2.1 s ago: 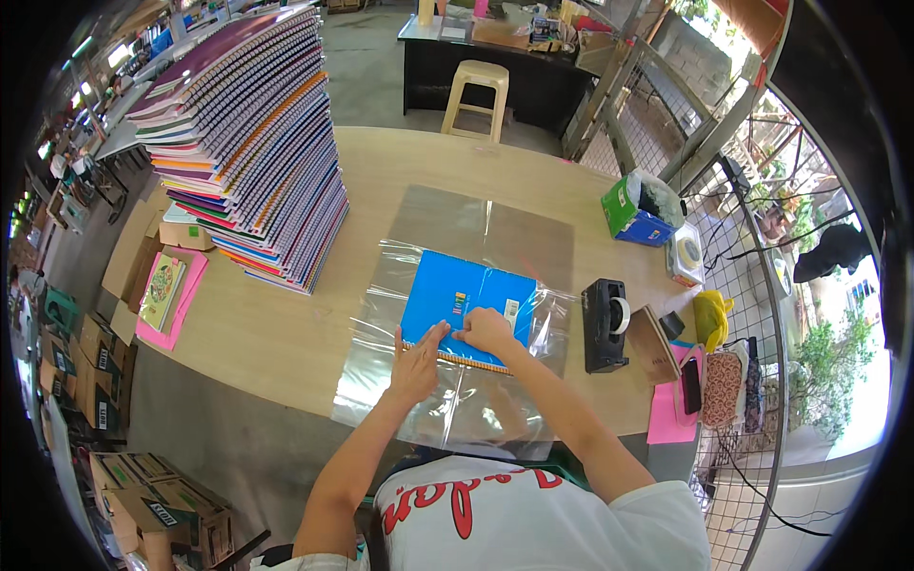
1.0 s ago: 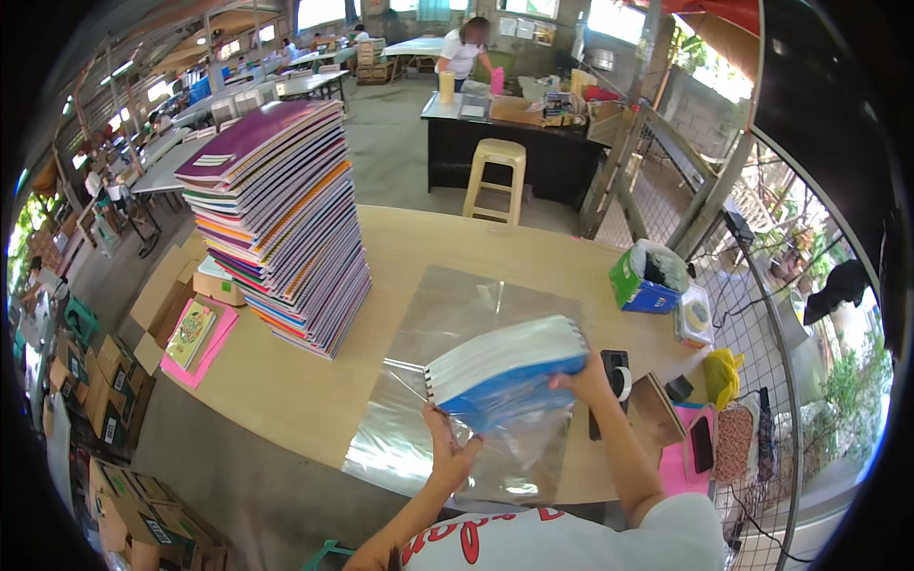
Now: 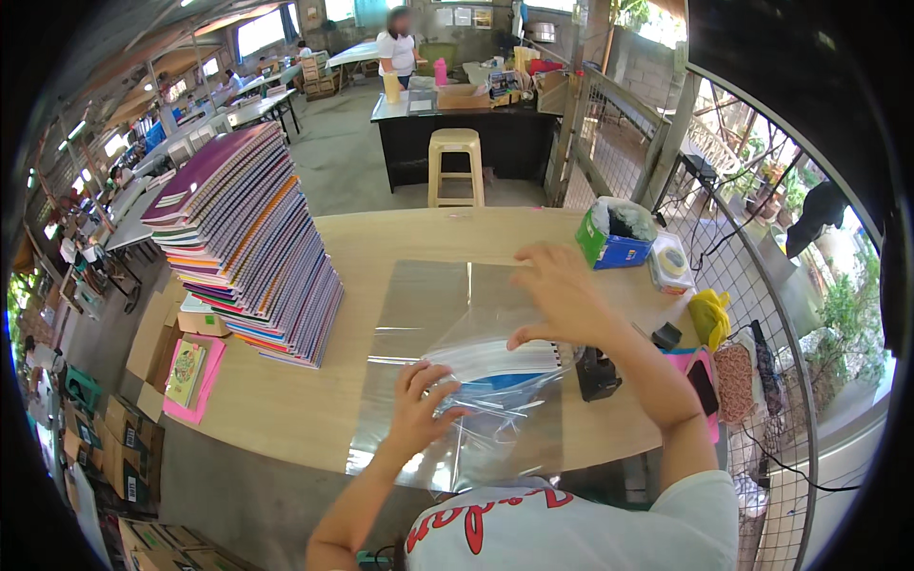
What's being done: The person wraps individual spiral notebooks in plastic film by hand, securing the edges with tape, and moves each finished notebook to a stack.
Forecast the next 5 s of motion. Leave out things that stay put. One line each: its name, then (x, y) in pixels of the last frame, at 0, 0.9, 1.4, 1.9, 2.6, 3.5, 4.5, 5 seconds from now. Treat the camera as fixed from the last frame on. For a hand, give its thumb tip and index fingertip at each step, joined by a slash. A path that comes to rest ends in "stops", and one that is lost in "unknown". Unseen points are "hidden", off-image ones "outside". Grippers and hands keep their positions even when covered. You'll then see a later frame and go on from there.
left hand: (464, 414)/(458, 380) (503, 450)/(503, 371) (503, 436)/(502, 373) (500, 429)/(496, 369) (492, 431)/(501, 376) (458, 372)/(446, 365) (450, 368)/(457, 359) (454, 372)/(456, 367)
right hand: (514, 317)/(524, 292) (508, 362)/(501, 353) (599, 309)/(609, 304) (597, 397)/(598, 403) (505, 356)/(515, 275) (527, 354)/(537, 347) (526, 345)/(522, 330) (504, 400)/(497, 396)

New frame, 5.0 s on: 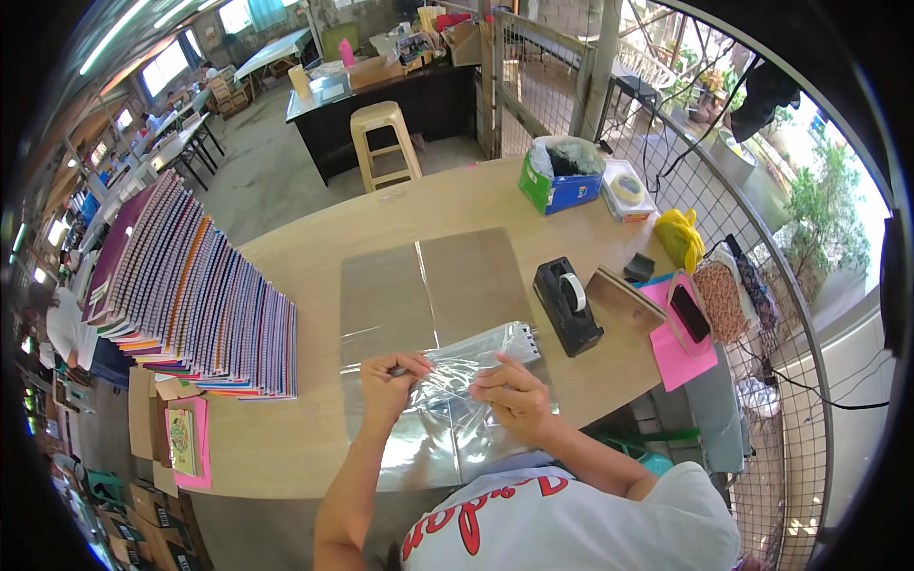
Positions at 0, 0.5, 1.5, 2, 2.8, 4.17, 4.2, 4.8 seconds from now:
bundle of spiral notebooks with blue and purple covers: (471, 370) (466, 369) (479, 359) (466, 363) (463, 354) (450, 351) (447, 355) (446, 385)
clear plastic film sheet: (464, 374) (464, 379) (481, 365) (469, 371) (463, 357) (446, 347) (441, 353) (443, 386)
left hand: (424, 373)/(424, 369) (440, 404)/(448, 367) (444, 386)/(449, 378) (444, 381)/(449, 369) (437, 377)/(444, 364) (415, 414)/(337, 353) (419, 411)/(348, 357) (360, 425)/(328, 366)
right hand: (483, 393)/(473, 392) (488, 393)/(476, 392) (585, 356)/(584, 365) (488, 406)/(499, 419) (480, 371)/(490, 381) (498, 374)/(481, 342) (494, 378)/(482, 341) (530, 367)/(507, 344)

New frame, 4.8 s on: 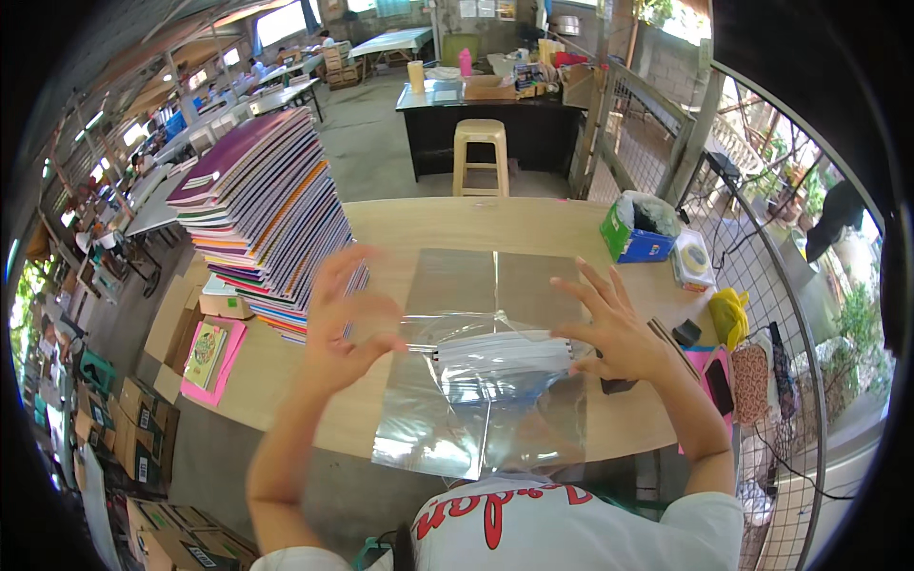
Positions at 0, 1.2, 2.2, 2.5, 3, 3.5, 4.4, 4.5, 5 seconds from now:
left hand: (414, 378)/(415, 311) (491, 411)/(462, 371) (438, 430)/(507, 382) (439, 432)/(504, 383) (473, 430)/(502, 380) (466, 432)/(505, 382) (455, 428)/(502, 379) (456, 429)/(505, 380) (479, 421)/(505, 389)
right hand: (578, 371)/(567, 344) (542, 316)/(527, 277) (504, 362)/(494, 357) (507, 368)/(475, 330) (505, 374)/(479, 272) (502, 320)/(516, 268) (584, 359)/(583, 331) (527, 354)/(537, 292) (535, 378)/(533, 295)

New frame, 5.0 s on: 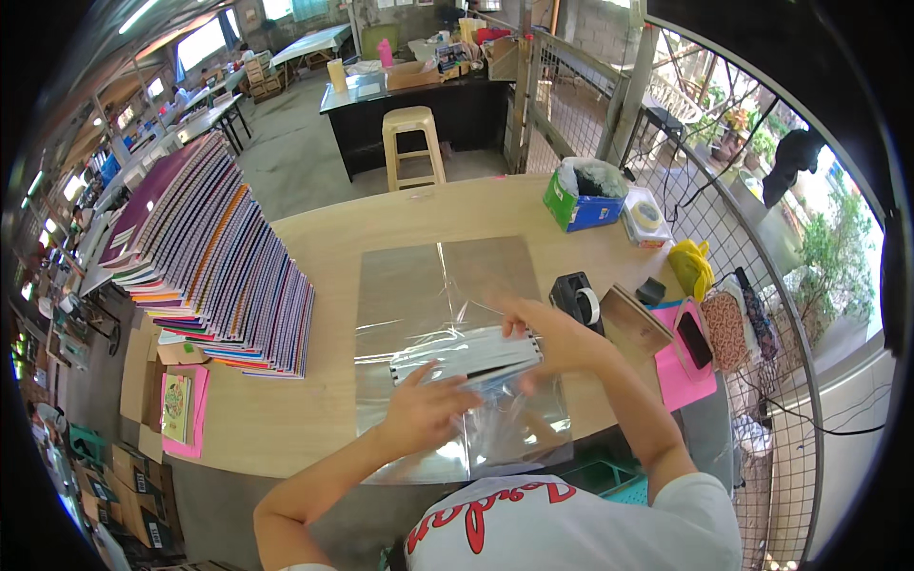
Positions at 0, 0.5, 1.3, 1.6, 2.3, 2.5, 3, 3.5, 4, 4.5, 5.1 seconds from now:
bundle of spiral notebooks with blue and purple covers: (468, 364) (471, 368) (468, 381) (474, 372) (479, 361) (474, 361) (475, 358) (482, 352) (478, 345) (495, 340) (501, 345)
clear plastic film sheet: (468, 365) (471, 362) (467, 378) (472, 365) (475, 347) (470, 341) (475, 349) (479, 354) (475, 346) (495, 340) (501, 345)
left hand: (459, 426)/(478, 391) (428, 325)/(393, 247) (444, 377)/(419, 334) (445, 380)/(434, 375) (445, 345)/(427, 348) (440, 338)/(420, 320) (439, 348)/(438, 343) (431, 353)/(432, 351) (430, 397)/(439, 351) (462, 381)/(464, 328) (460, 376)/(465, 322)
right hand: (508, 374)/(491, 289) (543, 378)/(540, 320) (515, 372)/(513, 356) (508, 351)/(512, 339) (508, 324)/(515, 320) (503, 316)/(509, 306) (511, 330)/(497, 311) (486, 379)/(482, 378) (486, 378)/(484, 374) (558, 359)/(557, 339) (599, 365)/(597, 372)

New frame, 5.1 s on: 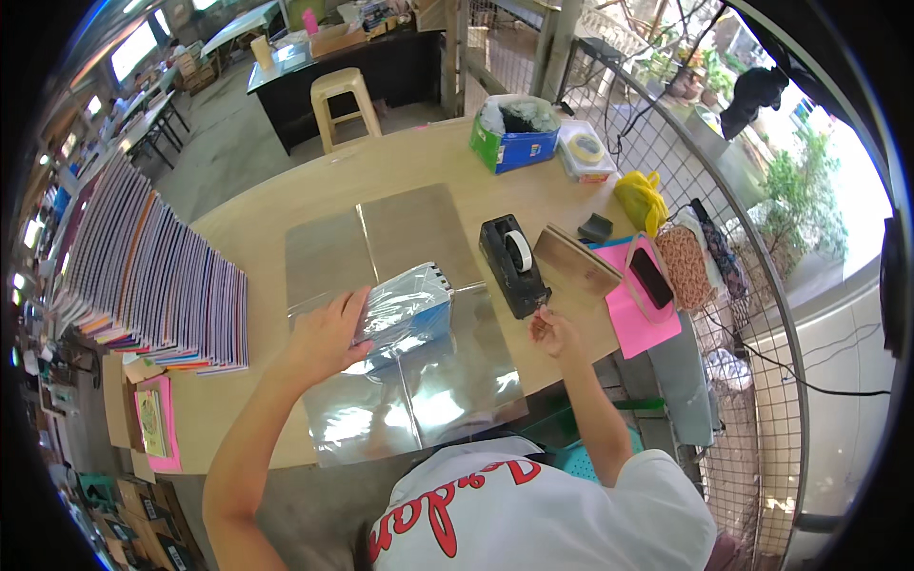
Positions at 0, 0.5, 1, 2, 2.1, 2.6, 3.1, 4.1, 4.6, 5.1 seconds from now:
bundle of spiral notebooks with blue and purple covers: (400, 314) (402, 313) (435, 361) (193, 425) stops
bundle of spiral notebooks with blue and purple covers: (83, 233) (83, 233) (83, 233) (83, 233) (83, 233) (88, 237) (100, 259) (371, 296) (376, 307) (390, 280)
clear plastic film sheet: (400, 314) (403, 315) (435, 361) (193, 425) stops
left hand: (371, 351)/(367, 292) (380, 346)/(371, 291) (412, 394)/(418, 356) (173, 428)/(165, 427) (141, 398)/(133, 390) (56, 266)/(70, 281) (80, 338)/(79, 314) (344, 337)/(295, 277) (345, 338)/(310, 297) (359, 327)/(321, 303)
right hand: (541, 314)/(540, 322) (404, 337)/(413, 348) (462, 316)/(434, 337) (207, 443)/(209, 408) (187, 448)/(181, 435) (117, 299)/(77, 230) (114, 244)/(99, 223) (411, 323)/(429, 256) (414, 325)/(425, 283) (413, 282)/(437, 242)

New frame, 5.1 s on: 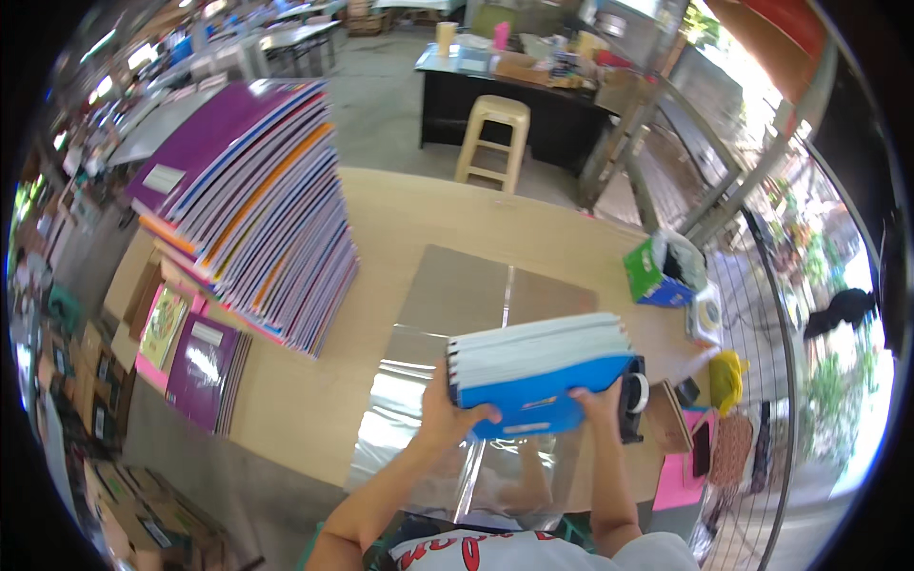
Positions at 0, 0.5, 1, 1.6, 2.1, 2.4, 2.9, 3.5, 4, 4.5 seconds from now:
bundle of spiral notebooks with blue and purple covers: (538, 375) (495, 378) (500, 377) (492, 374) (501, 379) stops
clear plastic film sheet: (483, 374) (483, 374) (483, 374) (483, 374) (488, 394) (490, 401) (487, 404) (483, 383) (489, 377) (485, 369)
left hand: (495, 410)/(459, 361) (466, 409)/(459, 409) (467, 398)/(463, 400) (464, 478)/(457, 466) (463, 479)/(467, 470) (461, 476)/(462, 468) (380, 462)/(404, 458) (506, 450)/(522, 419) stops
right hand: (560, 389)/(589, 356) (485, 336)/(501, 326) (493, 337)/(509, 328) (519, 362)/(526, 349) (490, 500)/(496, 480) (530, 490)/(532, 481) (578, 504)/(574, 495) (575, 364)/(578, 358) (508, 330)/(508, 332) (528, 290)/(529, 287)

